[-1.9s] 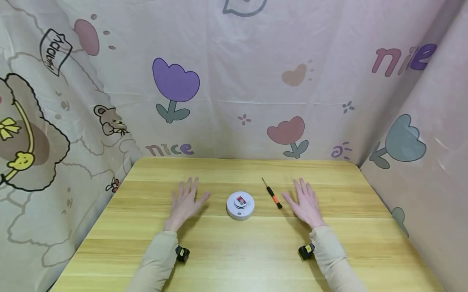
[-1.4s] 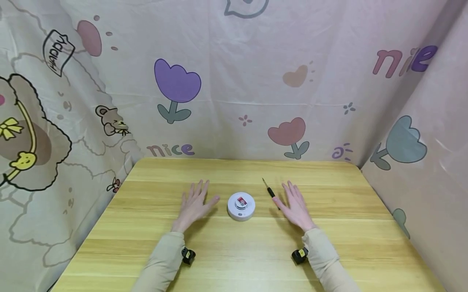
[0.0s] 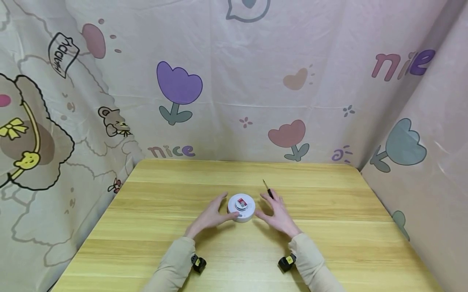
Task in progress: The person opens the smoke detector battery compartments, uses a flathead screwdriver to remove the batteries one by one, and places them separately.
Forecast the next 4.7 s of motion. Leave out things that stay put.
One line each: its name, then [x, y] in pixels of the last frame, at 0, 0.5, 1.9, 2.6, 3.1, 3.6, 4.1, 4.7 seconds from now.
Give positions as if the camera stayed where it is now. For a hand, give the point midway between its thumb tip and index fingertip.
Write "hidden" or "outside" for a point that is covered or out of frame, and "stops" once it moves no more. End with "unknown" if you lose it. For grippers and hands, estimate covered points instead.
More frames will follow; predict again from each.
right hand: [254, 205] [246, 212] stops

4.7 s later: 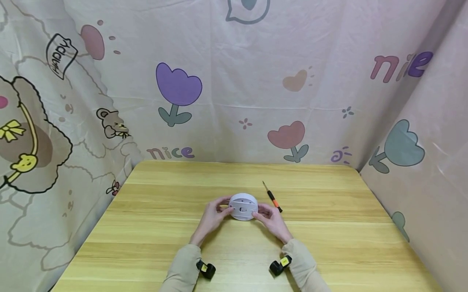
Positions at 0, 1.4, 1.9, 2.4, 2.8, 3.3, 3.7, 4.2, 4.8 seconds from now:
left hand: [228, 206] [228, 207] [228, 208] [230, 208] [233, 212] stops

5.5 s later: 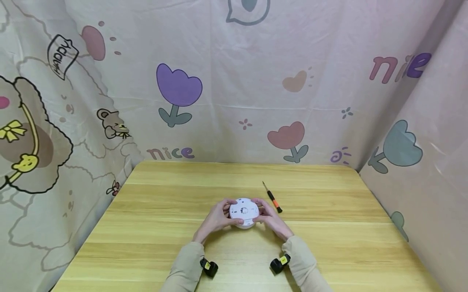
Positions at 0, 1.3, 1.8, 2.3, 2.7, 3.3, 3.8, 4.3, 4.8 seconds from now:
white oblong cover plate: [244, 211] [244, 211] [244, 212] [244, 212] [244, 211] [245, 210] [248, 208] [260, 203] [277, 196]
right hand: [248, 212] [247, 213] [247, 214] [247, 214] [247, 215] [248, 214] [251, 213] [263, 208] [280, 202]

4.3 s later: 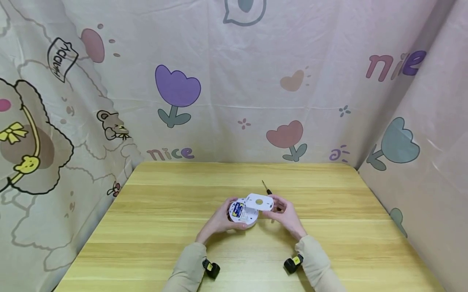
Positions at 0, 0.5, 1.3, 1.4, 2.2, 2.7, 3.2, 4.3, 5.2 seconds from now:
white oblong cover plate: [259, 202] [276, 195] [295, 195] stops
right hand: [263, 207] [279, 201] [296, 201] [296, 201] [296, 204] [295, 203] [295, 203] [293, 202] [270, 201]

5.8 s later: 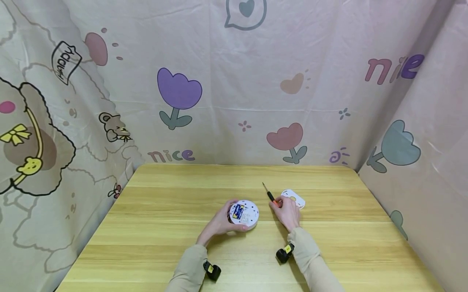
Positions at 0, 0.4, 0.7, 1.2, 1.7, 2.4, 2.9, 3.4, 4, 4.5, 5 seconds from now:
black and orange screwdriver: [273, 200] [273, 200] [273, 200] [274, 198] [275, 198] [275, 201] [273, 203] [274, 204] [274, 207] stops

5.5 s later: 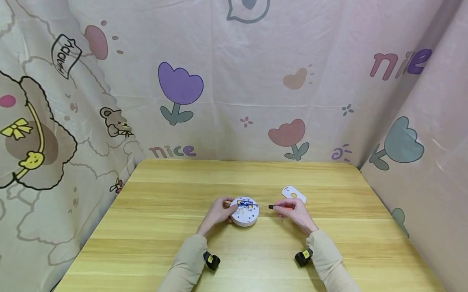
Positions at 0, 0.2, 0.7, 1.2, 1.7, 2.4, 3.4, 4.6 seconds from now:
black and orange screwdriver: [275, 208] [275, 207] [273, 204] [269, 202] [266, 201] [271, 203] [270, 202] [273, 203]
right hand: [271, 210] [271, 209] [270, 206] [264, 205] [260, 204] [267, 205] [265, 205] [269, 205]

